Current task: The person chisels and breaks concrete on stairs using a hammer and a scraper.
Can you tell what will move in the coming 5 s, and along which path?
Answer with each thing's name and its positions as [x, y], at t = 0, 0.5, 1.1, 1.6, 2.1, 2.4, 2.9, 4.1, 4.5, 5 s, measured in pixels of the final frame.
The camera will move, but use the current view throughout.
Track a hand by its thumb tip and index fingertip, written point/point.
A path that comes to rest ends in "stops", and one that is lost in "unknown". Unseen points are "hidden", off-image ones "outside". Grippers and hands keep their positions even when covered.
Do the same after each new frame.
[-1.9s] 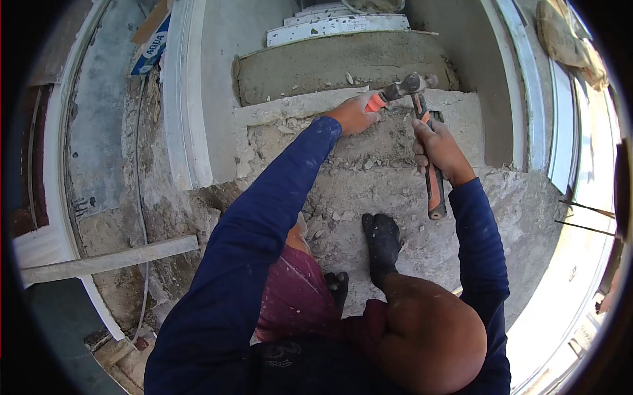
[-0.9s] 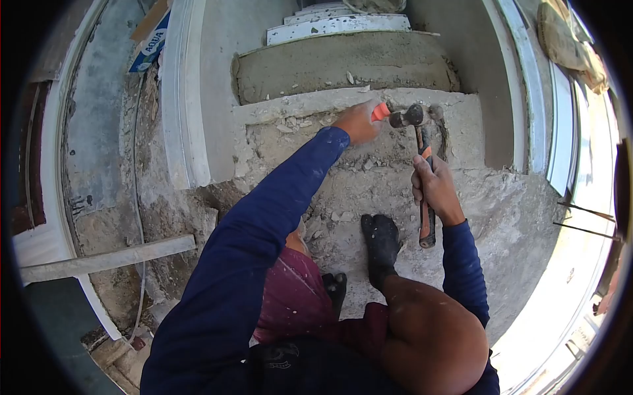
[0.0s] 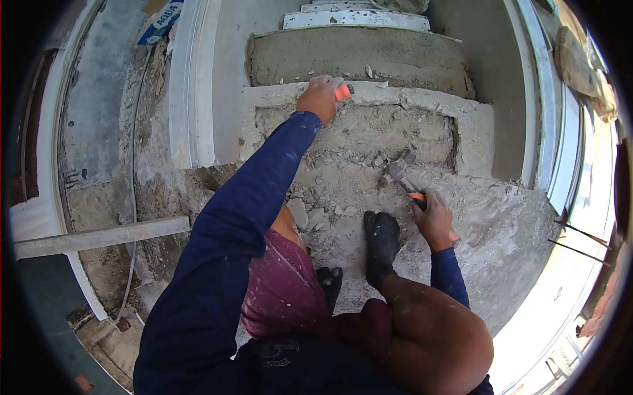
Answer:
ball-peen hammer with orange and black handle: [416, 196] [474, 192] [474, 192] [421, 198] [443, 220] [511, 271] hidden [517, 209] hidden hidden
chisel with orange handle: [338, 95] [332, 93] [334, 94] [400, 61] [456, 92] [482, 114] [492, 147] [499, 140] [507, 146] [504, 155]
left hand: [340, 106]/[338, 80] [340, 102]/[337, 78] [339, 105]/[338, 81] [426, 69]/[409, 59] [481, 102]/[468, 96] [502, 130]/[487, 115] [504, 158]/[494, 145] [511, 147]/[504, 133] [510, 153]/[506, 142] [505, 155]/[505, 146]
right hand: [413, 202]/[423, 191] [500, 384]/[488, 346] [540, 365]/[522, 346] [416, 217]/[429, 199] [432, 240]/[436, 232] [489, 278]/[484, 279] unknown

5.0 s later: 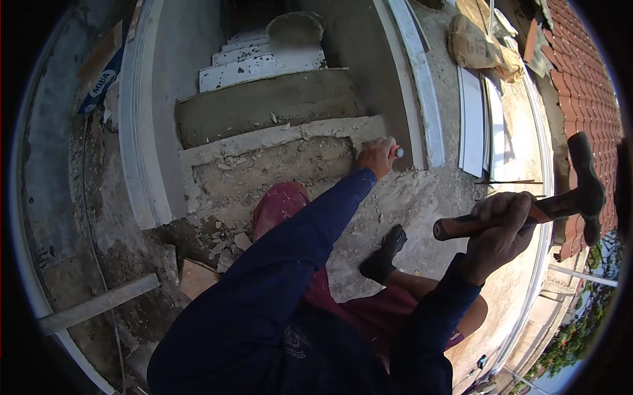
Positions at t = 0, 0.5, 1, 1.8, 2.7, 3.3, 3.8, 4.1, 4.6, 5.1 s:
ball-peen hammer with orange and black handle: [529, 212] [494, 214] [456, 194] [488, 226] [487, 219] [434, 234] [511, 242] [454, 208] [425, 212] [397, 212]
left hand: [394, 153]/[391, 147] [394, 154]/[390, 148] [392, 145]/[385, 140] [389, 150]/[385, 145] [392, 150]/[386, 143] [392, 152]/[386, 143] [392, 152]/[387, 144] [389, 157]/[387, 149] [384, 161]/[384, 152] [384, 161]/[385, 152]
right hand: [529, 195]/[507, 209] [483, 204]/[471, 210] [442, 187]/[439, 194] [490, 198]/[471, 205] [474, 204]/[468, 209] [427, 217]/[425, 221] [506, 220]/[496, 223] [434, 203]/[432, 211] [408, 210]/[408, 217] [382, 215]/[382, 222]

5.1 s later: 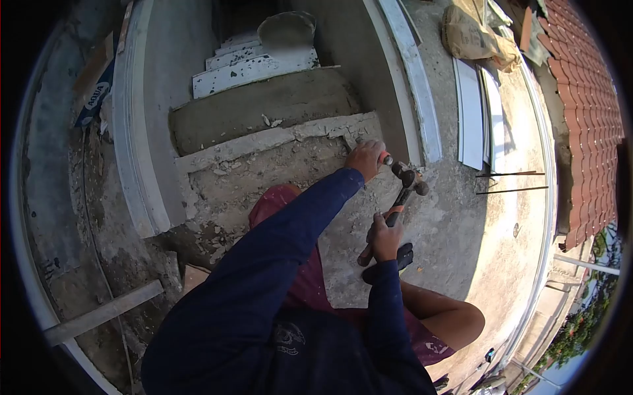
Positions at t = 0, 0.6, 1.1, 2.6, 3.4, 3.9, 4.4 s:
ball-peen hammer with orange and black handle: [394, 211] [411, 222] [398, 216] [458, 199] [475, 155] [386, 235] [388, 240]
chisel with orange handle: [382, 158] [380, 158] [377, 165] [365, 124] [374, 127] [391, 128] [353, 140]
left hand: [379, 159]/[380, 150] [373, 162]/[379, 145] [366, 163]/[378, 145] [367, 134]/[365, 120] [376, 139]/[376, 121] [391, 140]/[383, 130] [365, 140]/[359, 133]
right hand: [378, 214]/[378, 221] [394, 207]/[394, 210] [381, 217]/[382, 225] [435, 199]/[433, 203] [437, 140]/[440, 148] [376, 239]/[379, 243] [378, 241]/[381, 243]

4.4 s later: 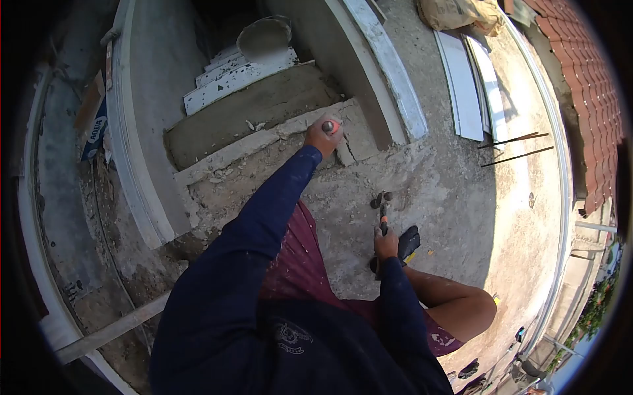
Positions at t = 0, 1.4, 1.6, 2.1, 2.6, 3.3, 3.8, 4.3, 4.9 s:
ball-peen hammer with orange and black handle: [383, 225] [383, 227] [388, 228] [357, 241] [357, 241] [357, 241] [378, 228] [491, 218] [204, 116]
chisel with orange handle: [329, 129] [325, 126] [333, 120] [238, 207] [246, 211] [209, 250] [240, 243] [245, 240] [207, 254]
oblong broken concrete chunk: [344, 153] [344, 153] [344, 153] [332, 134] [353, 145] [246, 249] [246, 249] hidden hidden
left hand: [341, 127]/[335, 121] [337, 127]/[334, 126] [344, 121]/[340, 120] [242, 210]/[233, 197] [249, 213]/[236, 200] [217, 253]/[208, 244] [247, 247]/[235, 237] [250, 247]/[238, 233] [215, 254]/[209, 252]
right hand: [376, 227]/[382, 229] [376, 226]/[380, 232] [382, 225]/[386, 228] [331, 146]/[337, 130] [340, 162]/[350, 147] [297, 204]/[304, 195] [369, 222]/[371, 223] [461, 263]/[486, 193] [217, 120]/[212, 104]

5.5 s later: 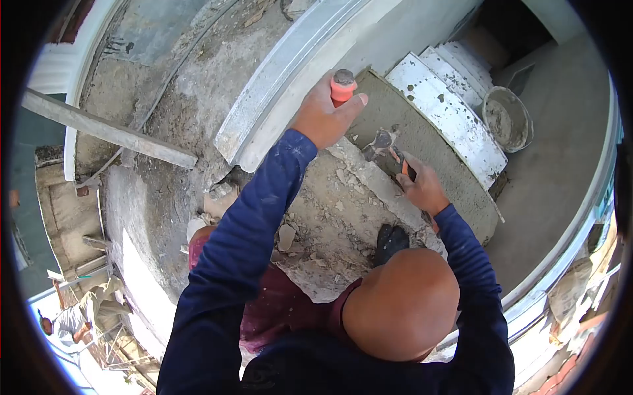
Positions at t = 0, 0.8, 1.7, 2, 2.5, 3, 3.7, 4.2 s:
ball-peen hammer with orange and black handle: [407, 172] [479, 144] [490, 85] [508, 74] [522, 68] [532, 68] [450, 114] [441, 126]
chisel with orange handle: [341, 92] [397, 106] [391, 98] [389, 99] [388, 98] [387, 99] [387, 100] [310, 143]
left hand: [366, 98]/[348, 87] [403, 120]/[393, 109] [403, 114]/[388, 100] [399, 115]/[381, 100] [397, 118]/[382, 105] [397, 115]/[382, 102] [397, 115]/[382, 101] [328, 140]/[321, 149]
right hand: [402, 174]/[405, 158] [470, 140]/[470, 139] [480, 68]/[478, 63] [502, 56]/[496, 49] [514, 52]/[509, 50] [536, 52]/[532, 51] [436, 97]/[428, 96] [431, 114]/[428, 103]

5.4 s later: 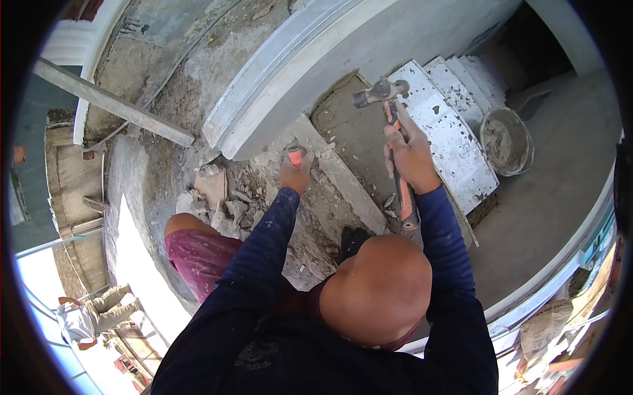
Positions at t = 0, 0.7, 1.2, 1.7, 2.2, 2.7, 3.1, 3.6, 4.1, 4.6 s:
ball-peen hammer with orange and black handle: [398, 143] [451, 111] [444, 111] [456, 103] [423, 103] [405, 117] [401, 146] [433, 139] [444, 132] [435, 132]
chisel with orange handle: [295, 159] [281, 192] [271, 186] stops
left hand: [308, 156]/[299, 152] [280, 171]/[276, 171] [323, 147]/[315, 117] [313, 162]/[304, 129] [313, 160]/[299, 130] [315, 165]/[297, 138] [324, 166]/[305, 139] [333, 167]/[314, 141] [334, 167]/[315, 140] [328, 165]/[309, 140]
right hand: [390, 131]/[396, 107] [455, 92]/[472, 79] [443, 91]/[461, 75] [453, 85]/[462, 72] [419, 86]/[442, 66] [396, 108]/[422, 85] [394, 133]/[408, 108] [430, 123]/[446, 98] [442, 119]/[461, 96] [429, 120]/[453, 95]

